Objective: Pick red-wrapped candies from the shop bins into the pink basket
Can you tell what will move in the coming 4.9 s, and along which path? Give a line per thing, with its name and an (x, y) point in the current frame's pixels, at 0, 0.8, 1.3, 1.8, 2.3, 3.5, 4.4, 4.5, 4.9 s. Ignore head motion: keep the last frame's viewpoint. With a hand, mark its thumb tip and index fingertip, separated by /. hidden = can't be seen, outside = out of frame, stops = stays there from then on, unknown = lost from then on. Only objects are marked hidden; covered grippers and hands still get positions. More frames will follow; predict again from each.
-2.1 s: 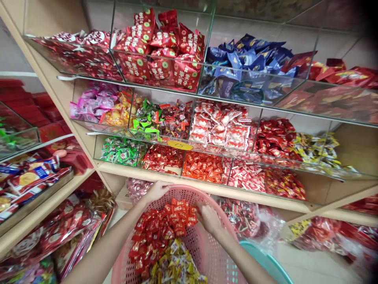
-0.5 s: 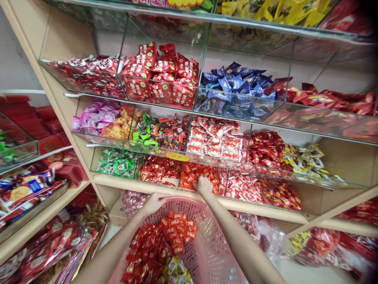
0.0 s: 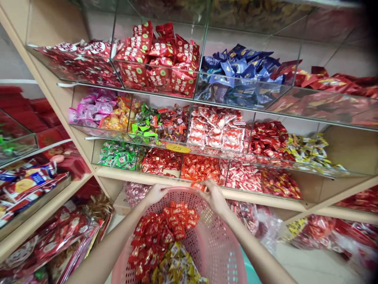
pink plastic basket: (180, 245) (179, 248) (179, 248) (180, 238) (179, 226) (180, 245) stops
red-wrapped candy: (198, 186) (196, 220) (187, 206) hidden hidden hidden hidden hidden hidden
red-wrapped candy: hidden hidden hidden hidden (200, 169) (193, 198) (186, 213) stops
left hand: (169, 190)/(173, 187) (170, 191)/(173, 187) (170, 190)/(173, 187) (170, 190)/(174, 187) (168, 190)/(172, 187) (182, 198)/(184, 195) (182, 212)/(182, 207) (181, 212)/(181, 210) (181, 212)/(182, 215)
right hand: (200, 190)/(200, 186) (200, 222)/(199, 217) (188, 207)/(188, 204) (187, 196)/(187, 194) (199, 170)/(200, 172) (202, 200)/(200, 203) (194, 217)/(189, 218) stops

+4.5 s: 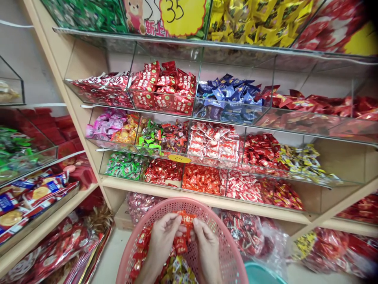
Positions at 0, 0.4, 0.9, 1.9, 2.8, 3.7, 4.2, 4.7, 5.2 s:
red-wrapped candy: (187, 219) (187, 219) (188, 220) (190, 221) (188, 234) hidden hidden hidden hidden
left hand: (183, 218)/(183, 218) (182, 219)/(184, 222) (183, 219)/(184, 224) (184, 216)/(187, 219) (183, 226)/(182, 237) (167, 199)/(165, 204) (168, 199)/(164, 205) stops
right hand: (195, 225)/(190, 225) (196, 225)/(192, 225) (198, 224)/(193, 224) (197, 224)/(194, 223) (187, 241)/(188, 228) unknown

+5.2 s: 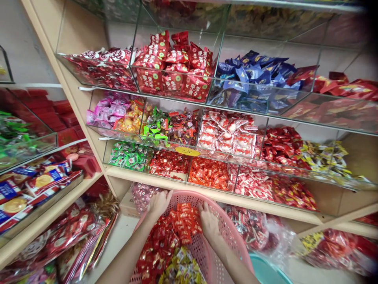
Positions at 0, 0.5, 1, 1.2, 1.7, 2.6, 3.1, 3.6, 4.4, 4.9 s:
pink plastic basket: (190, 246) (190, 247) (190, 249) (190, 248) (190, 248) (189, 235) (188, 227) (186, 224) (188, 237) (191, 247)
red-wrapped candy: hidden hidden hidden hidden hidden hidden hidden (200, 170) (210, 177) (200, 222)
right hand: (206, 215)/(200, 208) (204, 221)/(201, 213) (202, 224)/(199, 217) (200, 223)/(198, 216) (200, 220)/(197, 214) (201, 219)/(193, 208) (200, 208)/(195, 205) (200, 174)/(201, 169) (208, 179)/(206, 178) (202, 213)/(203, 214)

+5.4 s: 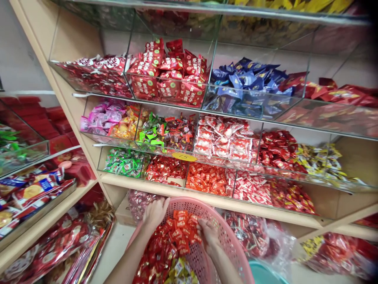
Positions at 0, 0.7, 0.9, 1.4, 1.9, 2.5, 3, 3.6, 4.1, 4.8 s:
pink plastic basket: (188, 251) (184, 245) (185, 241) (184, 238) (187, 254) stops
red-wrapped candy: hidden hidden hidden (208, 178) (202, 209) (201, 230) (197, 233) (197, 234) hidden hidden
right hand: (197, 219)/(200, 221) (205, 203)/(205, 207) (209, 180)/(210, 180) (207, 176)/(211, 177) (203, 215)/(202, 209) (202, 233)/(201, 228) (199, 239)/(203, 236) (198, 233)/(200, 233) (196, 232)/(201, 234) unknown

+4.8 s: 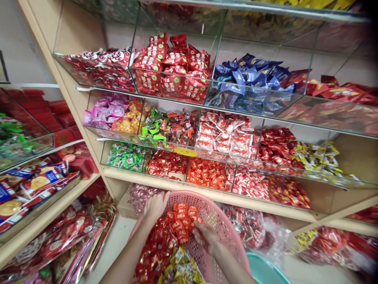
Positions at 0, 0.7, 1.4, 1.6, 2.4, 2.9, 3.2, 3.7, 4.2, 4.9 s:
red-wrapped candy: hidden hidden hidden hidden (206, 172) (197, 189) (187, 206) (173, 208) (173, 208) hidden

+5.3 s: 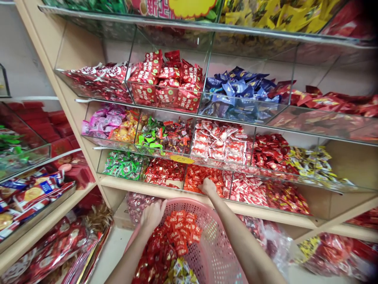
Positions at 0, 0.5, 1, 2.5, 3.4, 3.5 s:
pink plastic basket: (185, 252) (187, 253) (184, 262) stops
red-wrapped candy: (200, 186) (200, 196) (190, 211) (189, 222) (190, 228) (190, 237)
left hand: (166, 202)/(161, 206) (168, 194)/(170, 196) (185, 208)/(183, 207) (182, 217)/(184, 220) (183, 223)/(185, 228) (183, 229)/(185, 237)
right hand: (200, 186)/(203, 184) (200, 198)/(200, 196) (192, 217)/(195, 202) (197, 227)/(195, 229) (200, 231)/(196, 232) (199, 239)/(195, 239)

